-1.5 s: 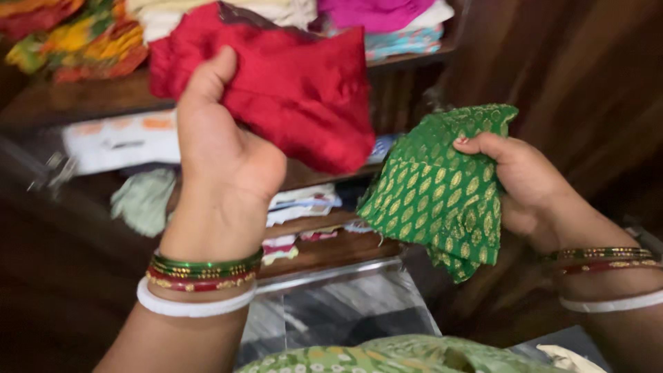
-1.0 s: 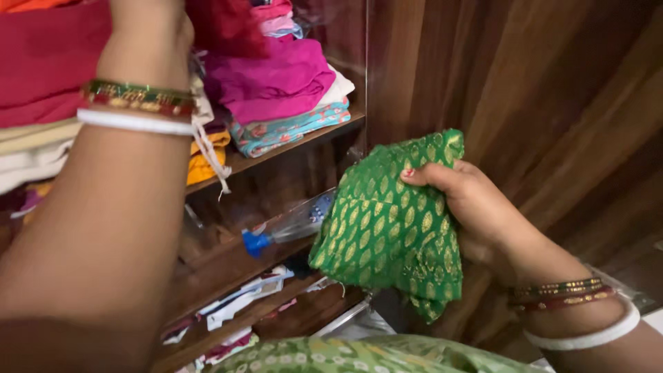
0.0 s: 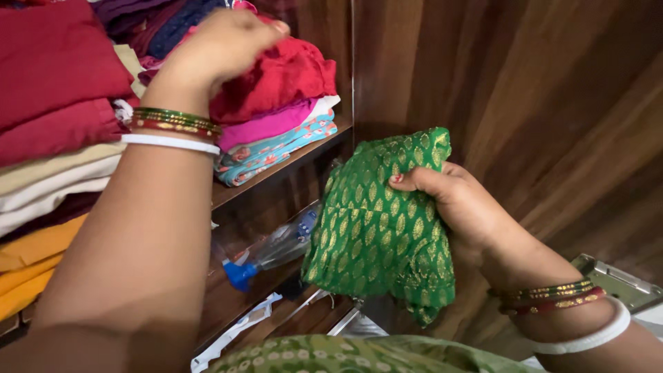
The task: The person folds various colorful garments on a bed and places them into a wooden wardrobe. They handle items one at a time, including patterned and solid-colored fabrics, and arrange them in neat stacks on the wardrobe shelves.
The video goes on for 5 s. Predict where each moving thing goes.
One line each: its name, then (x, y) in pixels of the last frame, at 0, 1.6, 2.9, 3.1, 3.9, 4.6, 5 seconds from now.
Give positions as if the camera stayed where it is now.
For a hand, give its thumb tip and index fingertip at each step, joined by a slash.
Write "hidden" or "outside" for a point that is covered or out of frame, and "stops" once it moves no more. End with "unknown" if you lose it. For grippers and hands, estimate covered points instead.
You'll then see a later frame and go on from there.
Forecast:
green blouse with gold leaf pattern: (383, 223) (225, 59) (234, 51) (235, 48) (237, 82) stops
left hand: (280, 30)/(268, 48) (280, 113)/(256, 81) (262, 111)/(260, 110) (248, 122)/(250, 123) (266, 173)/(219, 90) (286, 243)/(221, 179) outside
right hand: (397, 179)/(383, 178) outside (191, 92)/(206, 70) (191, 90)/(208, 66) (235, 99)/(251, 65) (239, 114)/(267, 81) (54, 328)/(31, 286)

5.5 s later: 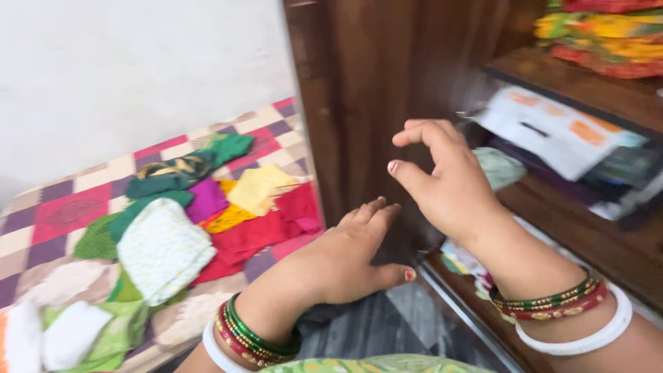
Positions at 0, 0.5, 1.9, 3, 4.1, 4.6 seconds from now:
pale yellow blouse: (259, 189) (259, 189) (259, 189) (300, 171) (158, 175) (179, 178)
left hand: (408, 278)/(391, 202) (240, 242)/(237, 200) (232, 179)/(229, 170) (220, 174)/(220, 169) (157, 152)/(183, 163) (168, 171)/(187, 173)
right hand: (395, 166)/(401, 143) (240, 162)/(243, 148) (265, 192)/(266, 189) (306, 182)/(315, 175) (164, 192)/(160, 159) (234, 173)/(234, 179)

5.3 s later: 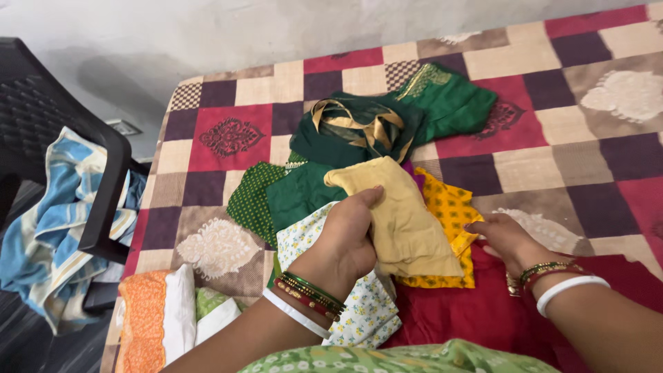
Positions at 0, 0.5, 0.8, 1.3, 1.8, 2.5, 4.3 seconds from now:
pale yellow blouse: (399, 220) (378, 201) (375, 203) (371, 217) (365, 256) outside hidden
bright yellow diamond-print blouse: (448, 223) (448, 223) (444, 222) (442, 222) (485, 236) outside hidden
left hand: (379, 189)/(400, 190) (358, 175)/(376, 175) (352, 177)/(371, 175) (345, 191)/(365, 188) (334, 223)/(356, 215) outside/(500, 372) unknown
right hand: (469, 226)/(471, 224) (453, 214)/(462, 212) (443, 220)/(444, 220) (432, 213)/(425, 214) (493, 216)/(485, 197) outside unknown

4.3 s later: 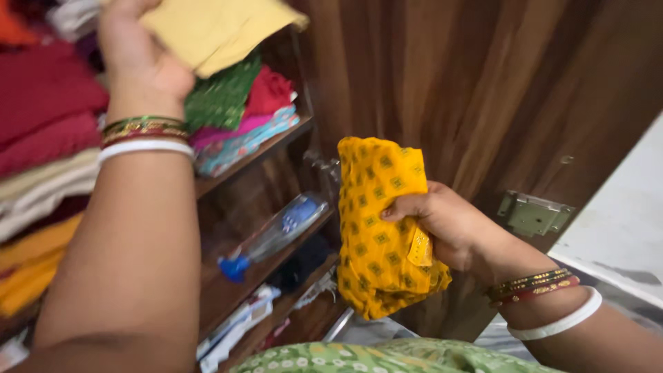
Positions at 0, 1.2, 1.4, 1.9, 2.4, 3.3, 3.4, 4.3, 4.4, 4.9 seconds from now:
bright yellow diamond-print blouse: (385, 226) (337, 161) (329, 189) (295, 210) (250, 136) (198, 48) stops
right hand: (390, 212)/(371, 200) (384, 132)/(346, 116) (376, 142)/(341, 132) (372, 163)/(360, 174) (411, 162)/(389, 166) (370, 146)/(352, 150) (369, 146)/(350, 149) (338, 157)/(325, 162) (331, 156)/(318, 161) (306, 175)/(292, 184)

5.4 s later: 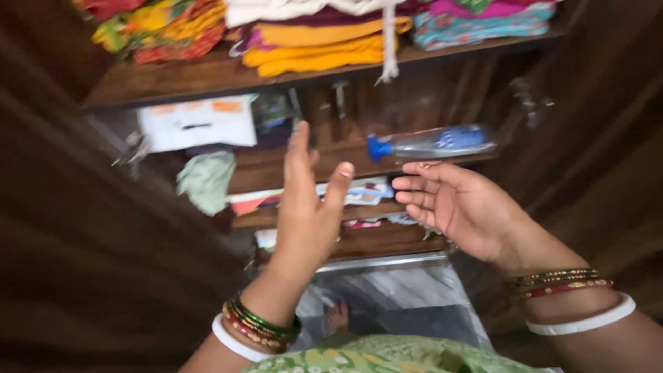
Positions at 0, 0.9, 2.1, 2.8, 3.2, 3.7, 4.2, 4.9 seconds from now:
left hand: (346, 171)/(302, 127) outside outside outside outside outside outside outside
right hand: (425, 166)/(407, 170) outside outside outside outside outside outside outside

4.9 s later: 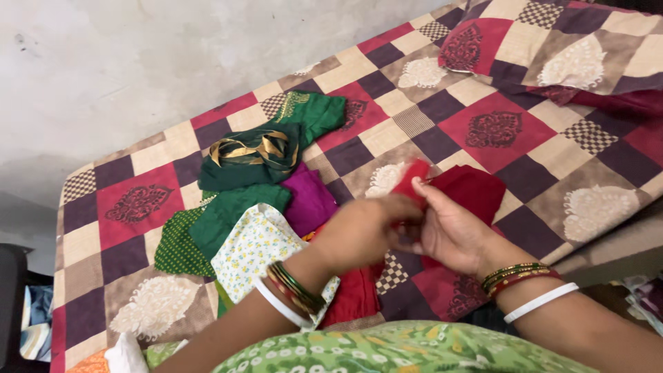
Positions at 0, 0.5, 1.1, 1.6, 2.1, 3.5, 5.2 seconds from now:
plain bright red blouse: (409, 186) (400, 194) (329, 196) (326, 193) (321, 197) outside hidden
dark red blouse with pink lining: (468, 195) (468, 195) (468, 195) (468, 195) (437, 204) hidden hidden
left hand: (396, 238)/(414, 216) (381, 198)/(373, 190) (320, 187)/(340, 183) (310, 186)/(331, 182) (302, 189)/(325, 185) outside unknown
right hand: (419, 187)/(398, 206) (388, 198)/(382, 183) (437, 208)/(433, 210) (469, 214)/(490, 233) (452, 208)/(451, 212) outside unknown

